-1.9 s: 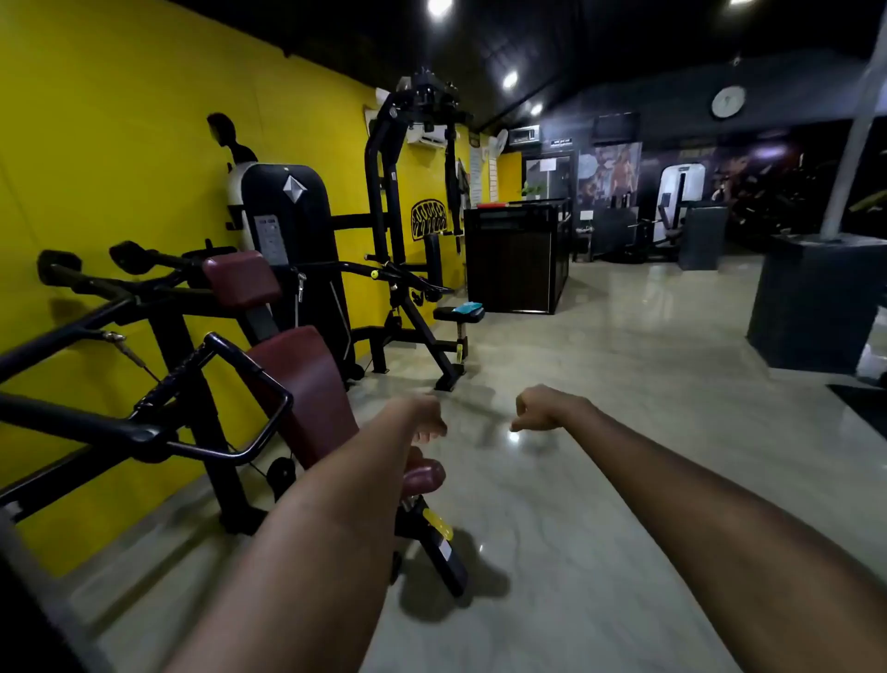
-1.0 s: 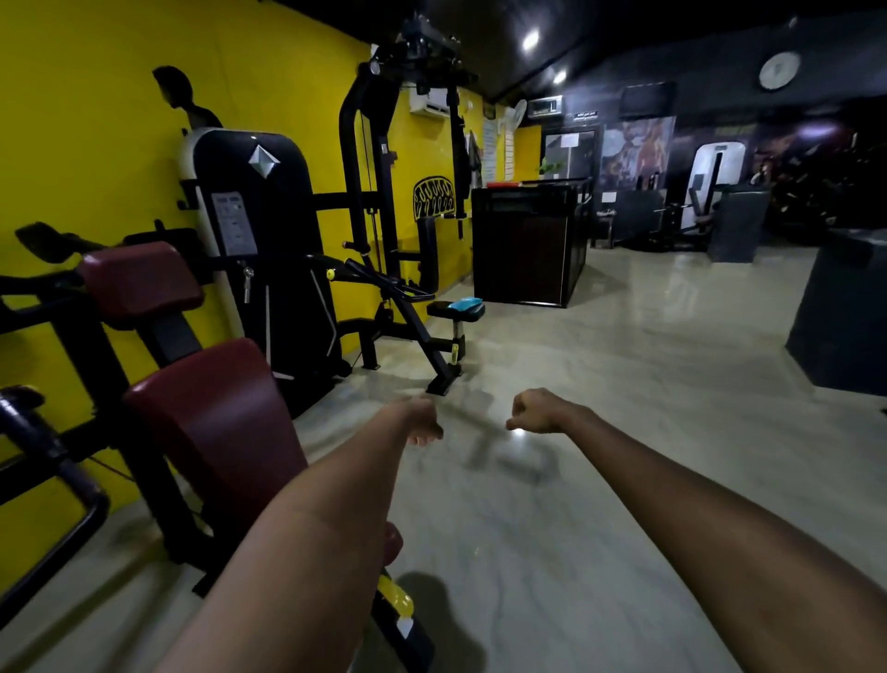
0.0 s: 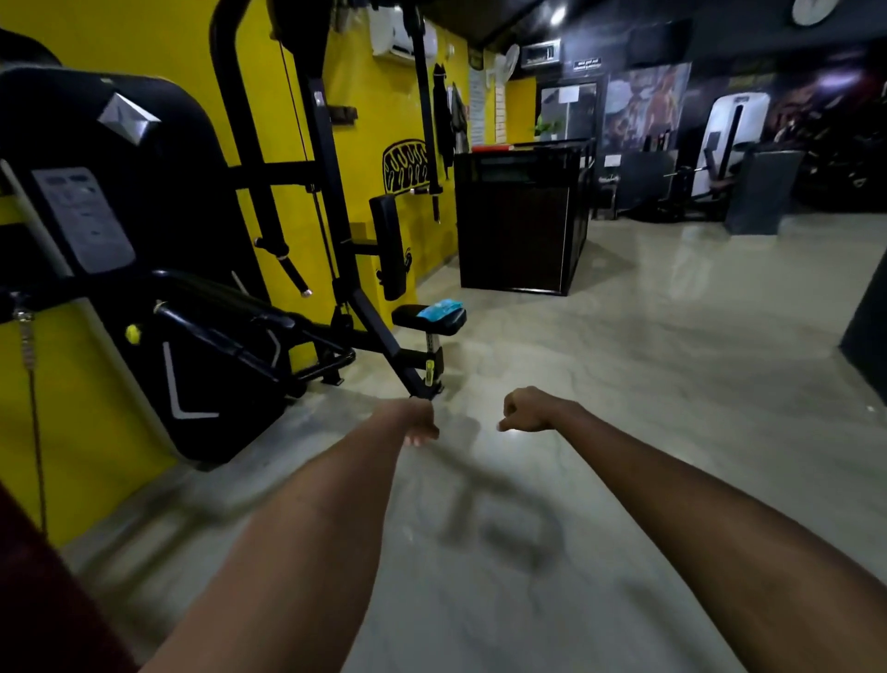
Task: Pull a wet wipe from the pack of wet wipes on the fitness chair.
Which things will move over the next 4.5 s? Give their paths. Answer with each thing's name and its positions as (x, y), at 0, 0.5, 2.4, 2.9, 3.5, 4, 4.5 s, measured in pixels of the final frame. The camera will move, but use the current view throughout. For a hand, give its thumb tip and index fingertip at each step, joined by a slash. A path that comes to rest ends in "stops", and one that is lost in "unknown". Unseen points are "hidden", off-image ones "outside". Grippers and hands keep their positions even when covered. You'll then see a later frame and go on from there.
white wet wipe: hidden hidden hidden hidden (437, 305) (435, 293) (430, 280)
left hand: (428, 432)/(422, 437) (451, 344)/(445, 353) (414, 288)/(412, 292) (415, 296)/(414, 301) (417, 301)/(414, 305) (414, 288)/(411, 293) (406, 283)/(404, 287)
right hand: (497, 423)/(511, 417) (494, 333)/(502, 331) (435, 292)/(437, 292) (438, 298)/(439, 301) (438, 302)/(440, 304) (439, 290)/(441, 293) (431, 275)/(432, 276)

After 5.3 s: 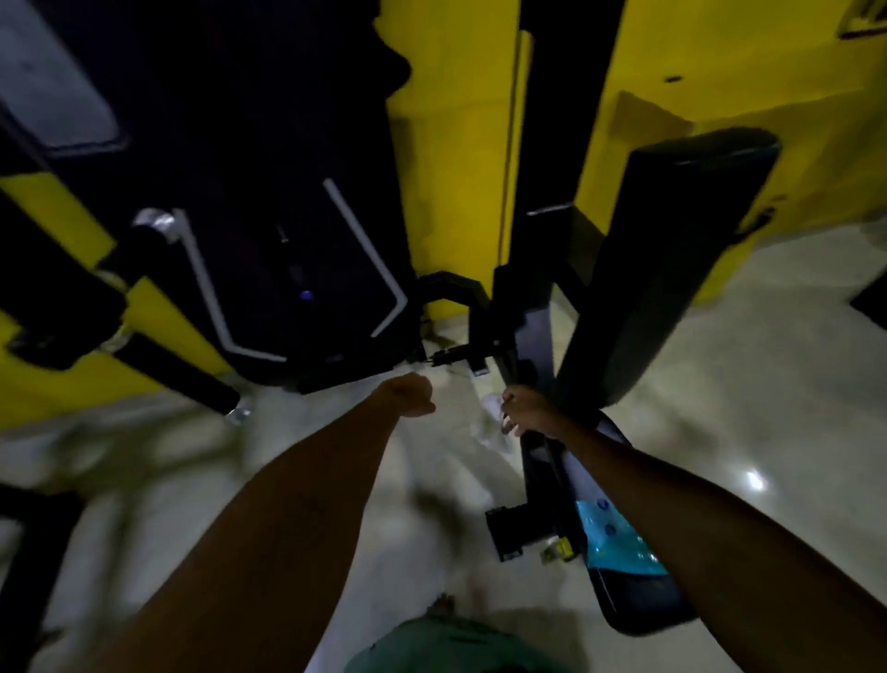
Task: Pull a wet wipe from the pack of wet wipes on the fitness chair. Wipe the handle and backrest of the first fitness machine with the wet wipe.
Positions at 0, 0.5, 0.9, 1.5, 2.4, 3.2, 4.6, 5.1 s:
white wet wipe: (493, 409) (373, 470) (230, 588) outside outside hidden hidden hidden
left hand: (432, 397)/(419, 386) (303, 525)/(285, 525) outside outside outside unknown
right hand: (499, 416)/(502, 415) (386, 454)/(386, 456) (248, 553)/(243, 562) outside outside unknown

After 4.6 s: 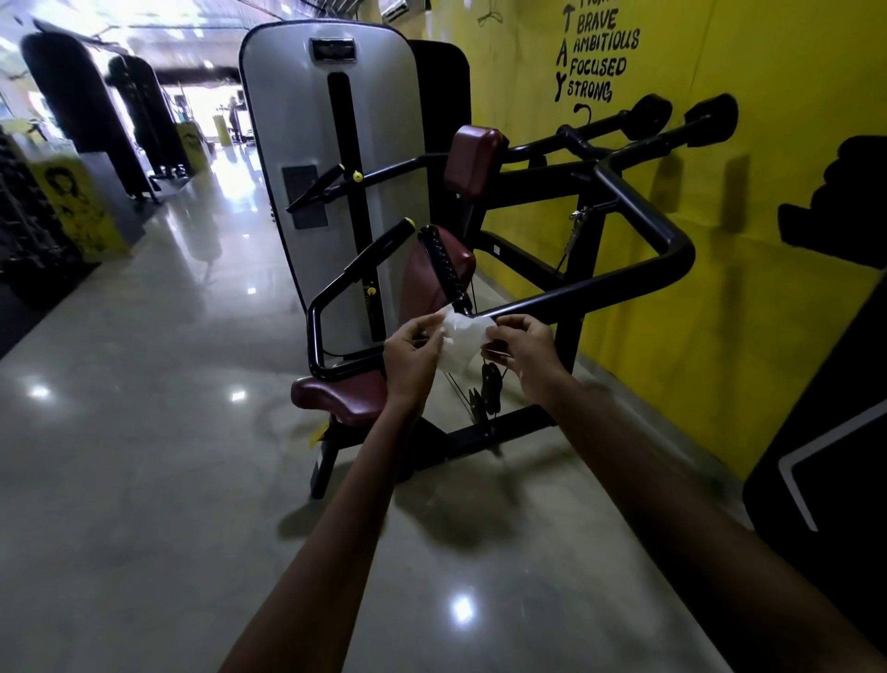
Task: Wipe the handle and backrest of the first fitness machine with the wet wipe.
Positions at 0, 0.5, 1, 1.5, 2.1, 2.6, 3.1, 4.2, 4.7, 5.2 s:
white wet wipe: (464, 337) (470, 339) (464, 342) (469, 358) (469, 352) (472, 376) (476, 370) (474, 378) (466, 381) (468, 389)
left hand: (440, 336)/(440, 316) (465, 365)/(453, 314) (438, 359)/(437, 325) (450, 345)/(449, 328) (446, 356)/(442, 337) (438, 364)/(452, 361) (438, 358)/(431, 348) (467, 366)/(471, 353) (454, 364)/(458, 355) (459, 367)/(455, 367)
right hand: (488, 331)/(495, 325) (476, 334)/(483, 322) (479, 371)/(482, 315) (478, 348)/(470, 346) (482, 354)/(474, 344) (507, 362)/(489, 358) (508, 358)/(504, 357) (487, 366)/(482, 354) (479, 367)/(474, 358) (479, 369)/(479, 362)

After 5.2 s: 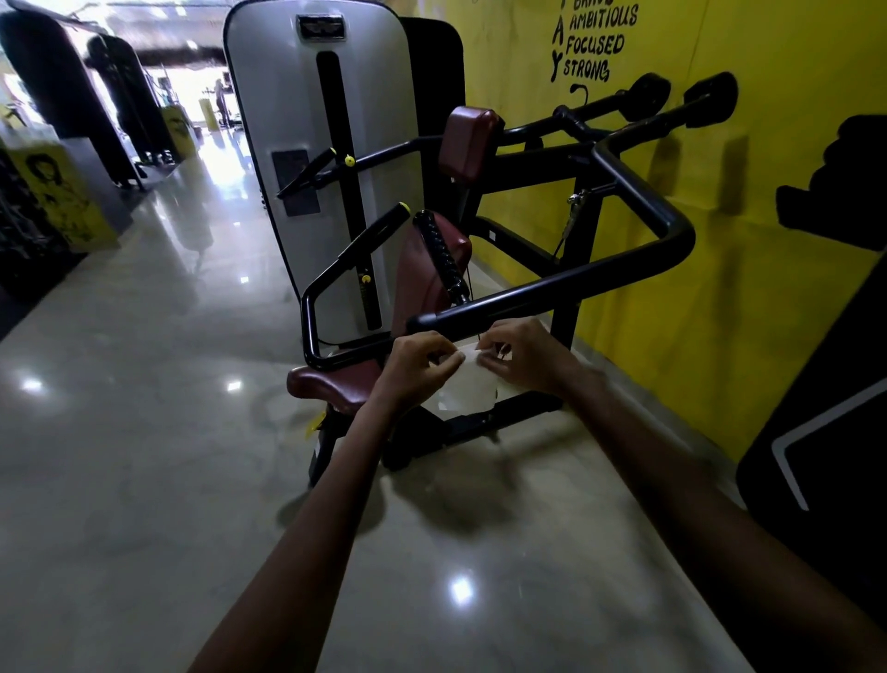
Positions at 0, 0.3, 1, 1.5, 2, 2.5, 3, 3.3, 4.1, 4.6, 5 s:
white wet wipe: (467, 377) (468, 382) (457, 355) (463, 370) (467, 371) (469, 340) (465, 289) (461, 268) (430, 236) (427, 225) (422, 215)
left hand: (458, 355)/(454, 355) (461, 360)/(458, 355) (455, 343)/(456, 339) (442, 369)/(453, 356) (448, 370)/(456, 361) (437, 345)/(437, 327) (411, 303)/(402, 286) (406, 275)/(397, 263) (396, 241)/(381, 218) (399, 244)/(376, 216) (393, 230)/(377, 214)
right hand: (478, 357)/(478, 350) (486, 360)/(487, 354) (474, 353)/(472, 344) (485, 359)/(478, 357) (470, 371)/(479, 349) (474, 335)/(477, 332) (473, 284)/(473, 278) (466, 259)/(467, 256) (421, 248)/(434, 251) (426, 233)/(430, 231) (426, 224)/(420, 222)

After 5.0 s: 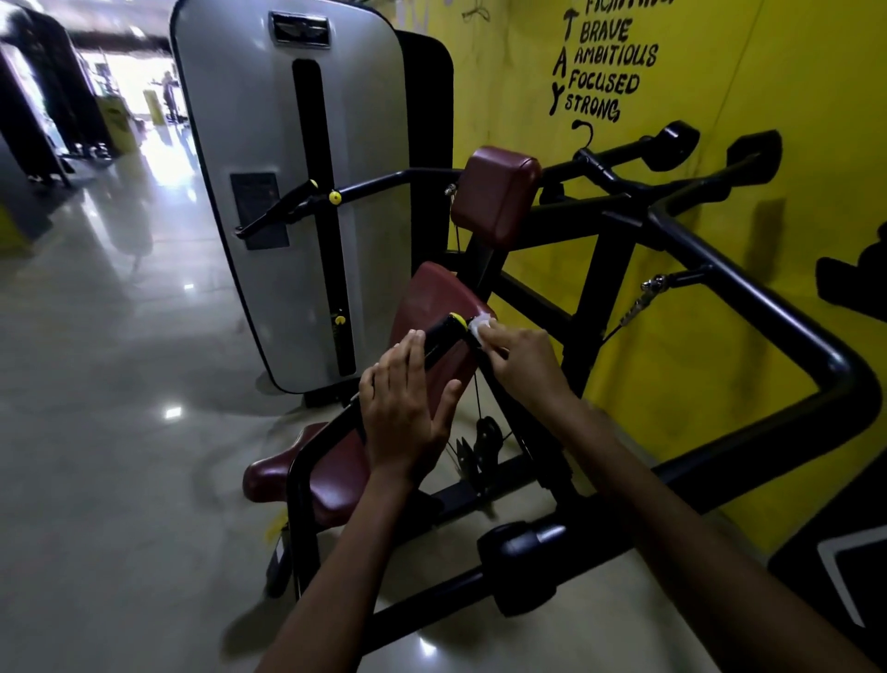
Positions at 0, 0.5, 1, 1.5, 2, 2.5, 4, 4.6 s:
white wet wipe: (481, 327) (481, 334) (477, 325) (487, 351) (489, 361) (494, 367) (504, 383) (518, 411)
right hand: (489, 344)/(476, 335) (493, 355)/(475, 334) (494, 344)/(471, 323) (501, 372)/(478, 344) (511, 379)/(485, 356) (514, 389)/(487, 363) (526, 405)/(493, 367) (527, 450)/(500, 420)

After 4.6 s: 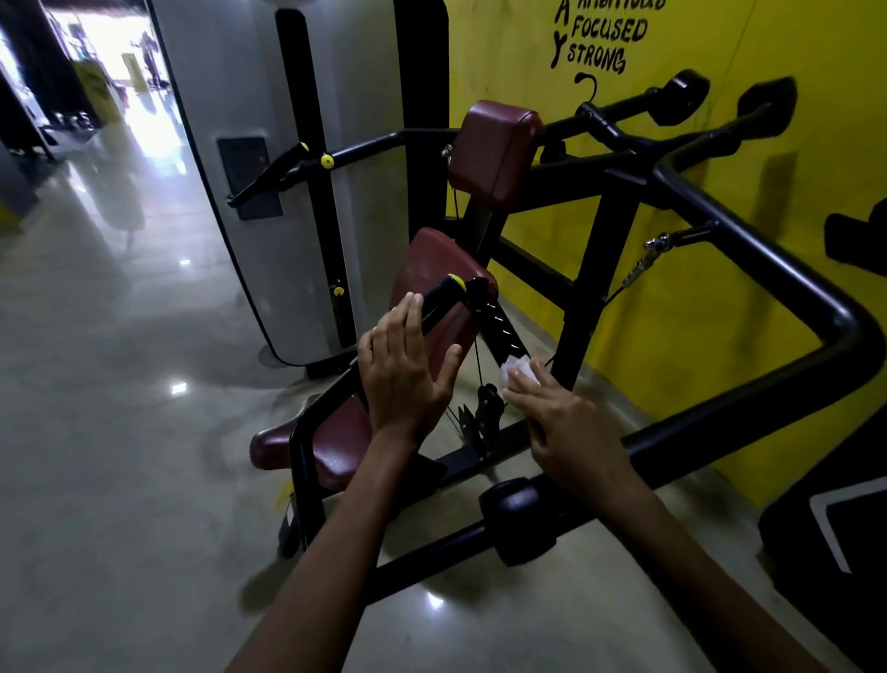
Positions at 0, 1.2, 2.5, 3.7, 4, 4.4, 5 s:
white wet wipe: (518, 372) (492, 296) hidden (490, 346) (527, 408) (536, 432) (531, 419)
left hand: (452, 338)/(412, 295) (438, 353)/(406, 297) stops
right hand: (527, 410)/(499, 381) (502, 307)/(493, 293) (486, 360)/(478, 360) (497, 385)/(478, 340) (554, 447)/(506, 409) (567, 480)/(522, 434) (552, 484)/(512, 421)

